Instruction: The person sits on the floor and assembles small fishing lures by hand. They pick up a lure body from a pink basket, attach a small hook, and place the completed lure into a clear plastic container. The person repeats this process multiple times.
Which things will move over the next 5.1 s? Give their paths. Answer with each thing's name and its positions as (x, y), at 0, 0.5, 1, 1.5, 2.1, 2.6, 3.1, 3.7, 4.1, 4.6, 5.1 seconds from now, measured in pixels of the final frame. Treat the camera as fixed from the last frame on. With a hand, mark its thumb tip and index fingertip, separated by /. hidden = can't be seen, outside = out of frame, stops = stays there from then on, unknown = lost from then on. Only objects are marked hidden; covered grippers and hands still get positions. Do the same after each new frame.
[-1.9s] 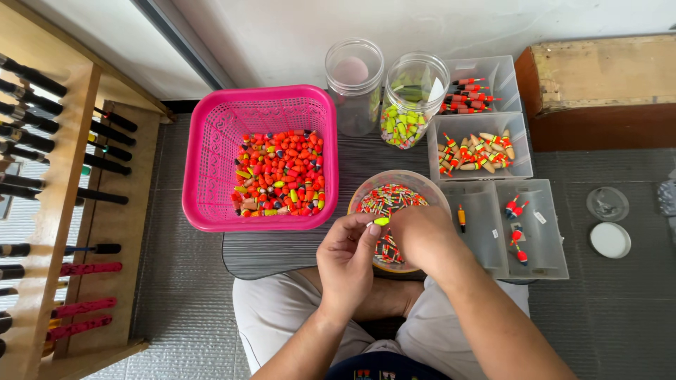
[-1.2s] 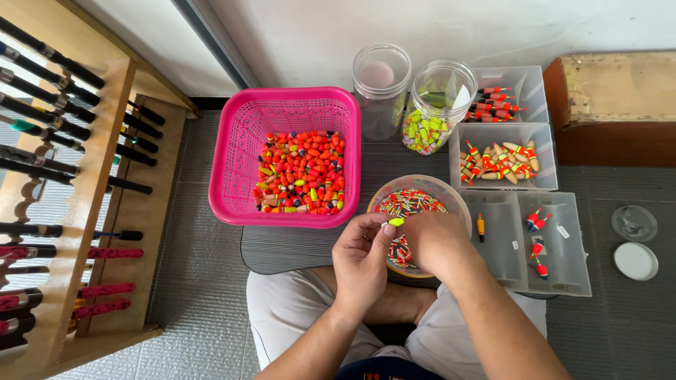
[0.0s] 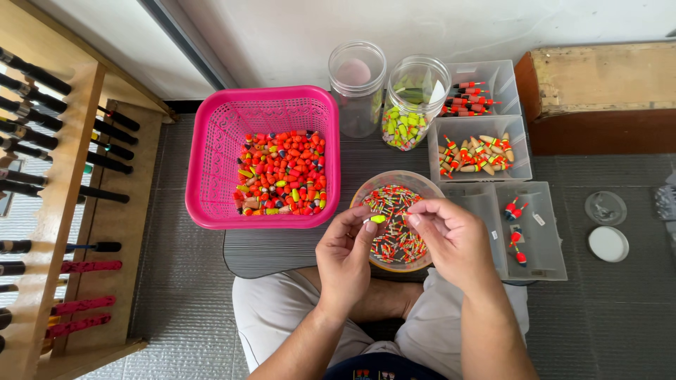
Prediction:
yellow lure body: (377, 218) (389, 226) (390, 223) (395, 226) (394, 229) (391, 227) (396, 234) (395, 232) (382, 224) stops
small striped lure pin: (405, 214) (402, 221) (402, 219) (402, 222) (403, 226) (400, 226) (406, 231) (409, 230) hidden hidden hidden
left hand: (372, 224)/(368, 208) (385, 229)/(382, 212) (385, 225)/(384, 212) (388, 232)/(387, 217) (385, 231)/(389, 224) (383, 233)/(382, 224) (390, 240)/(389, 233) (385, 238)/(387, 237) (373, 227)/(375, 222) stops
right hand: (414, 215)/(408, 210) (405, 222)/(400, 220) (414, 218)/(401, 216) (413, 224)/(406, 219) (412, 226)/(408, 219) (407, 227)/(399, 220) (415, 230)/(408, 233) (424, 229)/(416, 230) (412, 205)/(405, 207) (395, 234)/(405, 230) (406, 218)/(397, 222)

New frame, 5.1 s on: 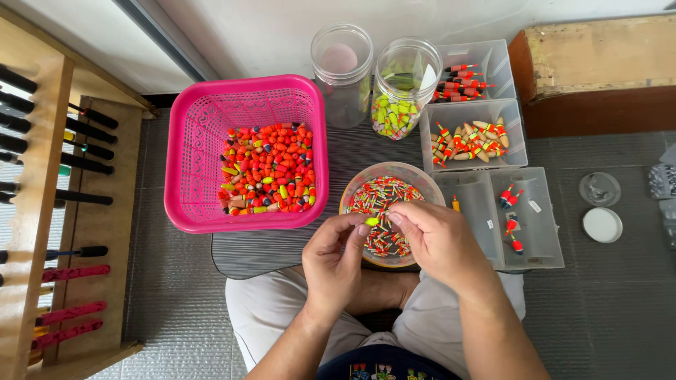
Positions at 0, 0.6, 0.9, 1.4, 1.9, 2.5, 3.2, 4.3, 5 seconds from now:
yellow lure body: (372, 222) (382, 225) (376, 224) (388, 233) (369, 224) (369, 219) (369, 222) (376, 230) (379, 231)
small striped lure pin: (386, 214) (385, 220) (384, 223) (395, 231) (421, 205) hidden hidden hidden hidden
left hand: (363, 225)/(365, 219) (378, 231)/(378, 227) (369, 229)/(371, 225) (379, 240)/(381, 238) (361, 229)/(360, 224) (360, 224)/(361, 219) (361, 226)/(362, 221) (371, 236)/(372, 224) (374, 237)/(373, 228)
right hand: (397, 213)/(388, 217) (397, 221)/(384, 224) (398, 220)/(382, 223) (403, 231)/(395, 239) (432, 203)/(422, 213) (398, 229)/(405, 225) (399, 219)/(391, 221) (406, 223)/(401, 215) (393, 229)/(393, 227)

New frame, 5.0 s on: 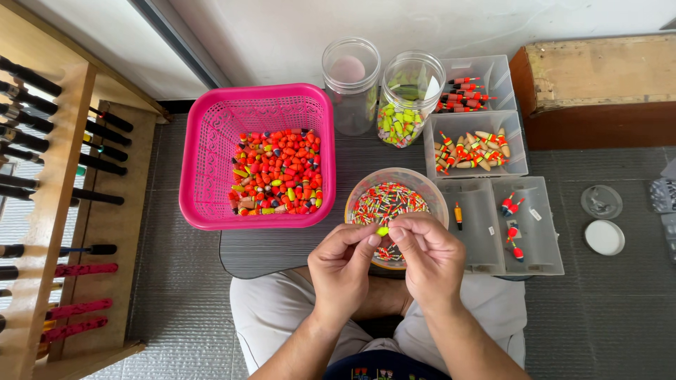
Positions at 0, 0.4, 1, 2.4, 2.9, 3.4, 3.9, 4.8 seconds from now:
yellow lure body: (382, 231) (390, 222) (403, 214) hidden hidden hidden hidden hidden
yellow lure body: hidden hidden hidden hidden hidden hidden (283, 159) (372, 234)
small striped lure pin: (390, 229) (402, 218) (413, 208) hidden hidden hidden hidden hidden
small striped lure pin: hidden hidden hidden hidden hidden hidden (382, 211) (391, 228)
left hand: (377, 237)/(377, 228) (385, 231)/(377, 217) (395, 233)/(396, 217) (211, 203)/(214, 192) (241, 182)/(244, 165) (277, 187)/(272, 177) (282, 170)/(288, 156) (368, 241)/(374, 227)
right hand: (396, 229)/(396, 228) (424, 215)/(409, 211) (454, 202)/(402, 190) (414, 202)/(411, 183) (386, 246)/(388, 229) (377, 238)/(384, 239) (390, 212)/(385, 204) (400, 230)/(399, 223)

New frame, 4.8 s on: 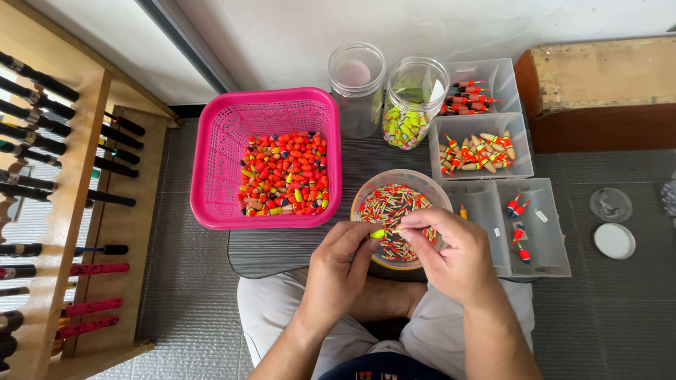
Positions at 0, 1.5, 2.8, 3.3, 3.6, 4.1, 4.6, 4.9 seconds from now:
yellow lure body: (378, 233) (390, 240) (457, 187) hidden hidden hidden hidden hidden
yellow lure body: hidden hidden hidden hidden hidden hidden (281, 151) (370, 235)
left hand: (374, 240)/(380, 226) (382, 246)/(388, 234) (361, 280)/(379, 236) (248, 228)/(259, 219) (265, 174)/(273, 171) (287, 177)/(281, 166) (284, 162)/(284, 147) (371, 238)/(376, 231)
right hand: (405, 230)/(404, 223) (404, 236)/(397, 237) (466, 175)/(468, 142) (441, 128)/(442, 111) (392, 232)/(388, 223) (386, 233)/(390, 236) (399, 217)/(392, 212) (397, 216)/(393, 213)

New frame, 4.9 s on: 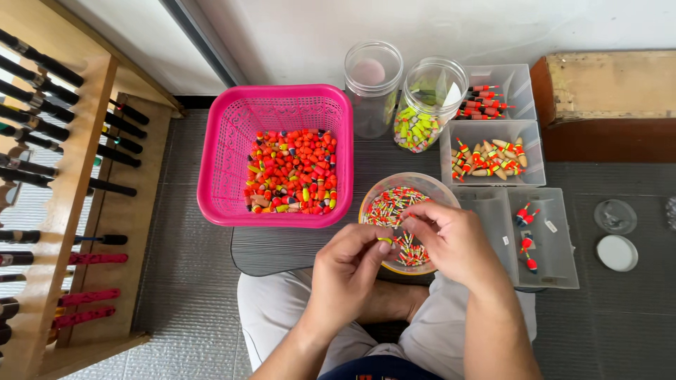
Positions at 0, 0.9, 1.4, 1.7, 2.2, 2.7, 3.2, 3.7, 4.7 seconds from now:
yellow lure body: (384, 241) (383, 234) (398, 229) (404, 235) (404, 237) (416, 238) (417, 232) (431, 217) hidden
small striped lure pin: (400, 222) (411, 222) (412, 226) (409, 230) (416, 232) (424, 234) (428, 229) (442, 221) hidden
left hand: (386, 243)/(391, 237) (386, 237)/(388, 230) (404, 237)/(398, 223) (408, 241)/(407, 226) (400, 244)/(406, 230) (417, 245)/(414, 228) (416, 238)/(414, 223) (313, 288)/(353, 207) (296, 298)/(296, 238)
right hand: (409, 221)/(404, 218) (418, 221)/(412, 216) (421, 224)/(414, 220) (423, 223)/(415, 223) (418, 230)/(409, 229) (431, 227)/(423, 231) (468, 217)/(425, 198) (493, 202)/(432, 183) (569, 59)/(516, 37)

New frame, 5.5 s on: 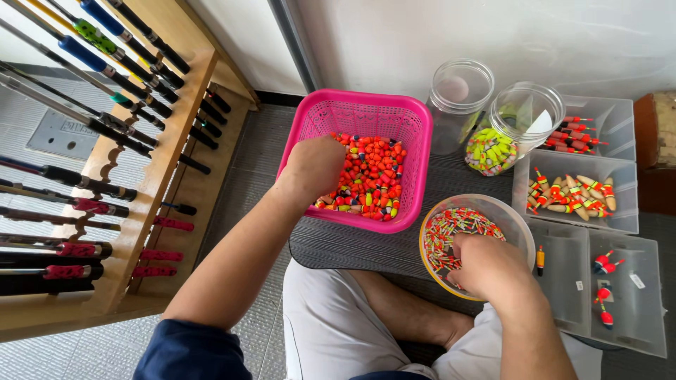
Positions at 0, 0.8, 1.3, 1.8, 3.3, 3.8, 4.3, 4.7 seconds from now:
yellow lure body: hidden hidden (338, 154) (462, 248) (468, 248) (470, 253) (504, 252) (552, 235)
small striped lure pin: hidden hidden hidden (475, 243) hidden (483, 253) (519, 253) (569, 237)
left hand: (329, 179)/(330, 169) (324, 202)/(327, 177) (341, 162)/(330, 164) (458, 256)/(464, 242) (459, 253)/(469, 243) (463, 259)/(474, 243) (384, 297)/(429, 221) (371, 296)/(393, 226)
right hand: (452, 276)/(459, 262) (439, 273)/(452, 258) (461, 247)/(462, 255) (481, 246)/(474, 242) (496, 248)/(477, 247) (499, 249)/(479, 241) (577, 246)/(509, 209) (650, 241)/(566, 190)

